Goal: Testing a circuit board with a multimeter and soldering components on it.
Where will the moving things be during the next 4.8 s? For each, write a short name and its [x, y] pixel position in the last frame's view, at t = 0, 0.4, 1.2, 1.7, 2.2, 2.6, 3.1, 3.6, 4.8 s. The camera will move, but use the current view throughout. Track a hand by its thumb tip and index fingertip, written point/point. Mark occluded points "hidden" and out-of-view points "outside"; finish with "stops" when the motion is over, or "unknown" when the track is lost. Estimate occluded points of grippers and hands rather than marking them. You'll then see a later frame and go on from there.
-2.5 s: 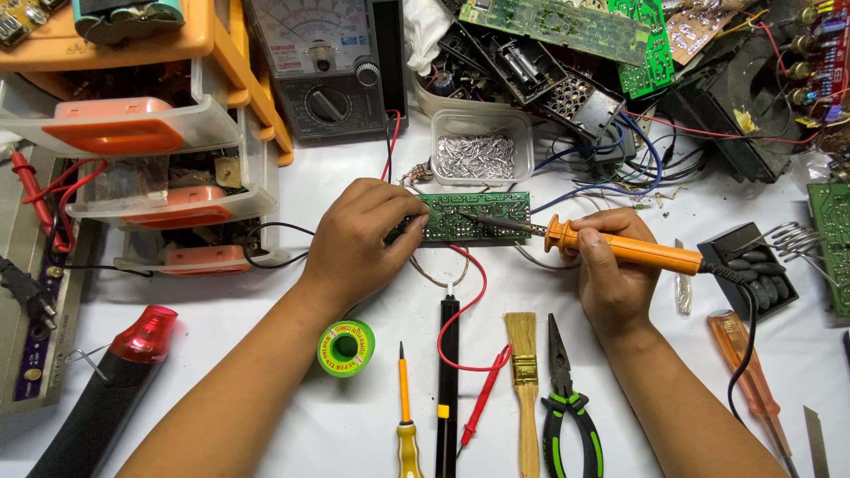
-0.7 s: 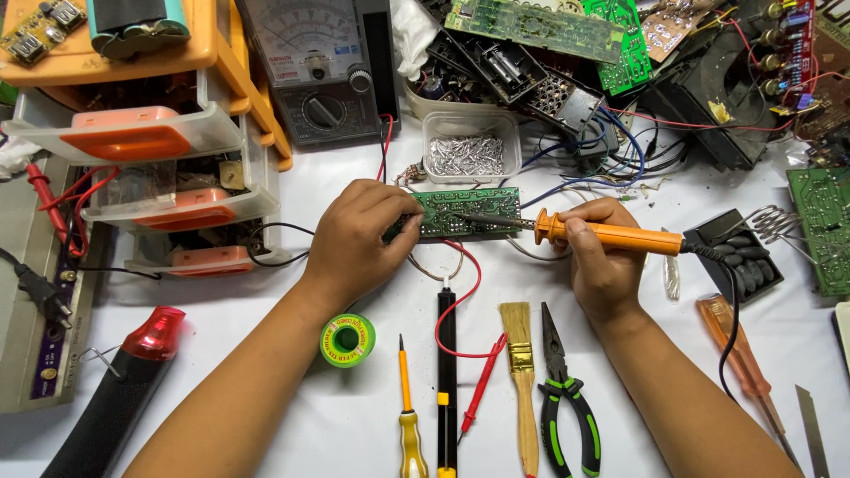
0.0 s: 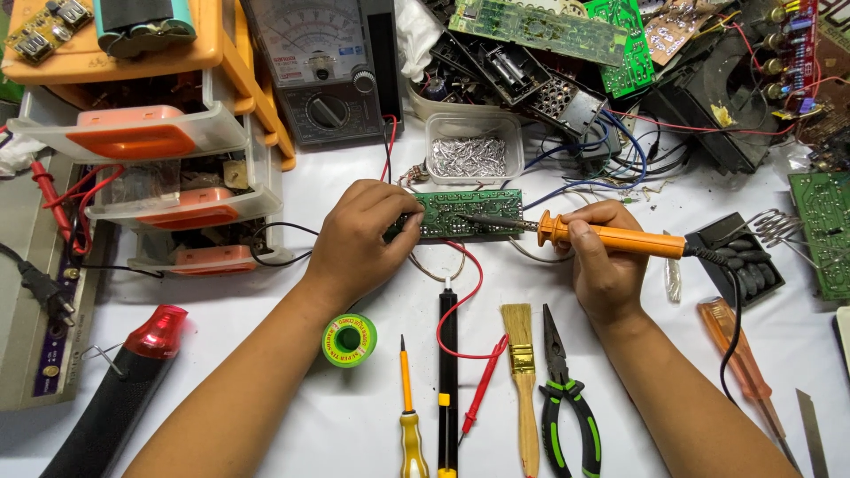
black multimeter probe: [396, 227] [394, 226] [392, 225] [382, 214] [377, 216] [367, 221] [385, 221] [389, 228] [390, 228]
left hand: [416, 214]/[421, 210] [413, 215]/[417, 211] [412, 213]/[414, 209] [402, 197]/[405, 194] [389, 197]/[389, 193] [389, 190]/[391, 189] [411, 207]/[406, 209] [414, 216]/[407, 220] [414, 215]/[408, 220]

